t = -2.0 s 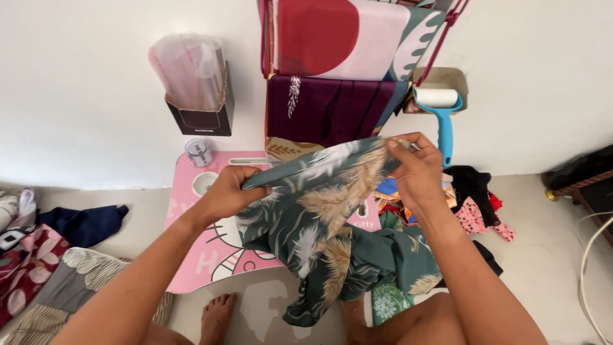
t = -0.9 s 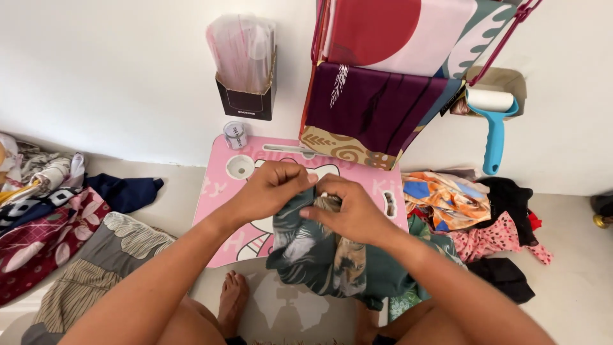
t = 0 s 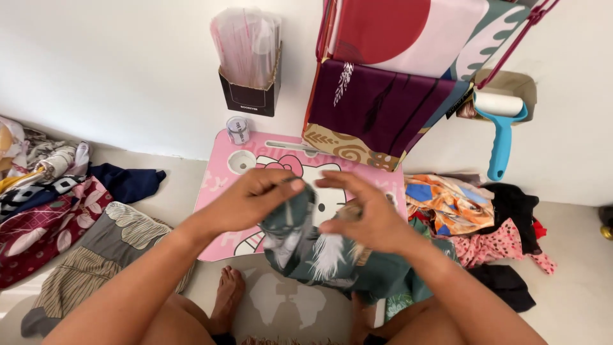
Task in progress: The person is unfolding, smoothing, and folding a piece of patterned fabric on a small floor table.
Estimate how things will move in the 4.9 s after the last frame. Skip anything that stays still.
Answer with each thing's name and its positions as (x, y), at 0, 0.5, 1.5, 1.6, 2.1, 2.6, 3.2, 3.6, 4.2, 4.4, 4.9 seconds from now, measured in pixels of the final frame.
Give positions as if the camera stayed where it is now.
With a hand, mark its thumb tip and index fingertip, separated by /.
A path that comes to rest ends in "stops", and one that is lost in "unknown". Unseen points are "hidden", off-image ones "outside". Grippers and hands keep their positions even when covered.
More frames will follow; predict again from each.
green feather-patterned fabric: (326, 251) (364, 237) (368, 244) (372, 244) (316, 239) (326, 235) (314, 236) (323, 211) (313, 241) (316, 245) (298, 233)
left hand: (297, 186)/(296, 205) (305, 242)/(295, 240) (277, 207)/(277, 204) (263, 196)/(268, 192) (143, 119)/(115, 98) (223, 173)/(239, 147) (284, 194)/(292, 178) (268, 184)/(268, 177) (320, 219)/(323, 149) (316, 201)/(321, 193) (263, 173)/(260, 157)
right hand: (319, 233)/(323, 174) (395, 164)/(395, 158) (434, 203)/(433, 194) (456, 179)/(453, 172) (481, 273)/(478, 268) (433, 173)/(430, 174) (351, 181)/(345, 181) (390, 154)/(390, 162) (345, 194)/(355, 201) (344, 186)/(339, 180) (378, 168)/(380, 150)

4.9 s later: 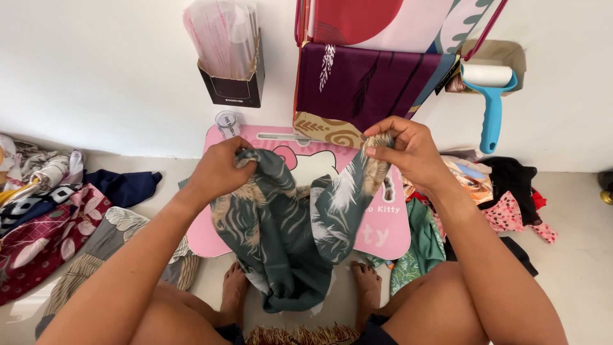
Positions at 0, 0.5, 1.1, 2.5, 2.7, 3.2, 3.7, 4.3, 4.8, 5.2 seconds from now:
green feather-patterned fabric: (292, 225) (293, 241) (307, 214) (300, 215) (299, 215) (296, 227) (299, 244) (299, 235) (292, 201) (293, 197)
left hand: (254, 167)/(249, 152) (327, 191)/(317, 191) (271, 186)/(270, 191) (263, 182)/(261, 184) (269, 175)/(270, 178) (295, 167)/(290, 196) (316, 209)/(308, 210) (279, 185)/(298, 158) (216, 134)/(226, 123) (203, 131)/(211, 122)
right hand: (368, 154)/(369, 135) (339, 159)/(337, 146) (427, 110)/(421, 102) (382, 140)/(385, 141) (388, 138)/(392, 141) (349, 186)/(345, 150) (336, 185)/(340, 187) (323, 208)/(323, 203) (404, 145)/(403, 118) (417, 149)/(411, 138)

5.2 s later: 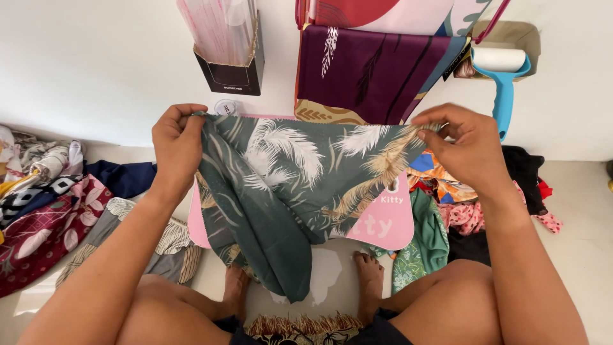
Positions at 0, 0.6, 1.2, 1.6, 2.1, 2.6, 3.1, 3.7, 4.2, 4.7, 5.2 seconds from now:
green feather-patterned fabric: (292, 187) (291, 228) (297, 239) (303, 246) (357, 197) (320, 207) (307, 230) (317, 221) (321, 216) (320, 227) (327, 227)
left hand: (199, 118)/(207, 110) (291, 148)/(299, 139) (311, 188)/(329, 135) (314, 197)/(330, 149) (242, 192)/(246, 179) (229, 166)/(239, 169) (300, 155)/(304, 154) (310, 132)/(327, 146) (309, 145)/(316, 143) (322, 156)/(327, 152) (326, 166)/(333, 143)
right hand: (421, 137)/(415, 125) (330, 187)/(316, 188) (334, 185)/(330, 180) (345, 190)/(335, 189) (568, 134)/(564, 122) (418, 147)/(413, 138) (307, 200)/(295, 203) (325, 172)/(320, 171) (349, 158)/(343, 158) (332, 161)/(325, 161) (334, 155)/(332, 152)

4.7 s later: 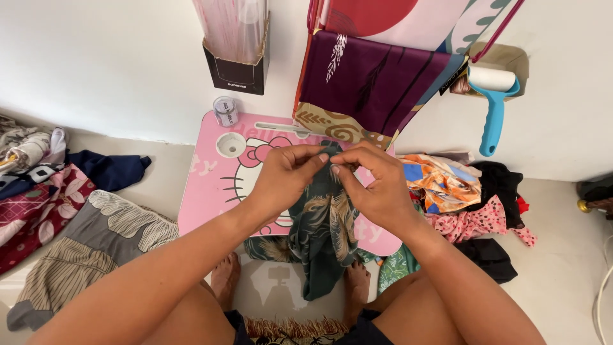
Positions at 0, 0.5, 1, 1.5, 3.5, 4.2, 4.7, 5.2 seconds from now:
green feather-patterned fabric: (321, 228) (328, 228) (326, 226) (332, 228) (406, 229) (347, 210) (360, 207) (394, 193)
left hand: (325, 157)/(331, 154) (329, 167)/(337, 145) (327, 176)/(337, 129) (330, 180)/(342, 132) (336, 214)/(359, 198) (336, 205)/(310, 177) (317, 195)/(310, 194) (285, 187)/(290, 201)
right hand: (337, 163)/(330, 162) (338, 157)/(337, 154) (340, 167)/(337, 157) (341, 172)/(339, 164) outside/(612, 249) (398, 108)/(408, 104) (439, 119)/(451, 137) (567, 115)/(554, 106)

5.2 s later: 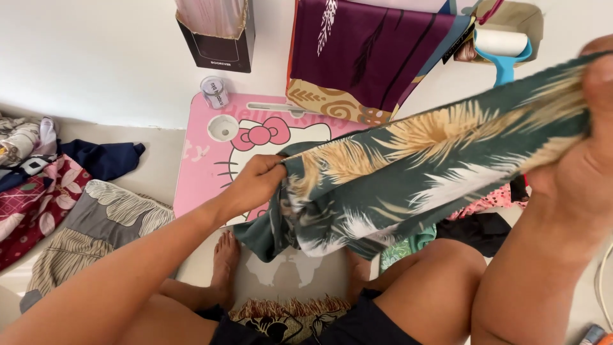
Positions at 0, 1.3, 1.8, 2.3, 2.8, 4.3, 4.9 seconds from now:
green feather-patterned fabric: (397, 172) (433, 211) (436, 245) (419, 243) (319, 252) (326, 235) (329, 233)
left hand: (282, 171)/(288, 184) (268, 240)/(274, 240) (238, 240)/(250, 231) (245, 241)/(248, 239) (326, 200)/(343, 186) (334, 171)/(345, 166) (337, 160)/(343, 154)

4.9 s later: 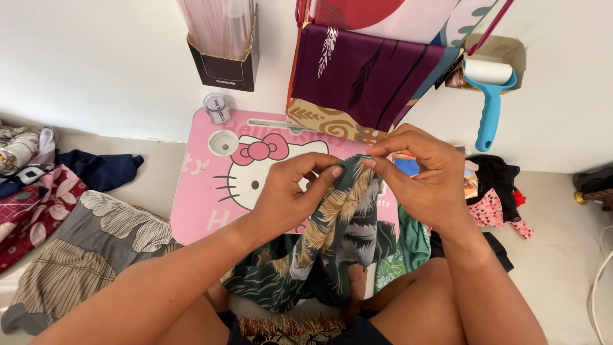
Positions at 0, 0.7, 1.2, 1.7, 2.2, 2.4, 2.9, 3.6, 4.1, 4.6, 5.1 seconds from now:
green feather-patterned fabric: (330, 240) (343, 236) (338, 238) (339, 234) (336, 231) (334, 241) (328, 240) (317, 242) (314, 241) (329, 236) (330, 233)
left hand: (339, 171)/(344, 166) (345, 186)/(348, 180) (361, 199)/(353, 177) (336, 182)/(340, 185) (333, 186)/(337, 189) (345, 204)/(339, 199) (344, 178)/(343, 175) (330, 174)/(332, 170) (331, 182)/(332, 178) (340, 200)/(334, 197) (341, 200)/(337, 193)
right hand: (366, 159)/(369, 152) (396, 141)/(397, 130) (392, 137)/(393, 126) (392, 148)/(392, 132) (384, 149)/(382, 135) (382, 143)/(376, 133) (353, 159)/(348, 149) (339, 163)/(338, 148) (349, 163)/(350, 154) (390, 139)/(393, 134) (390, 141)/(392, 135)

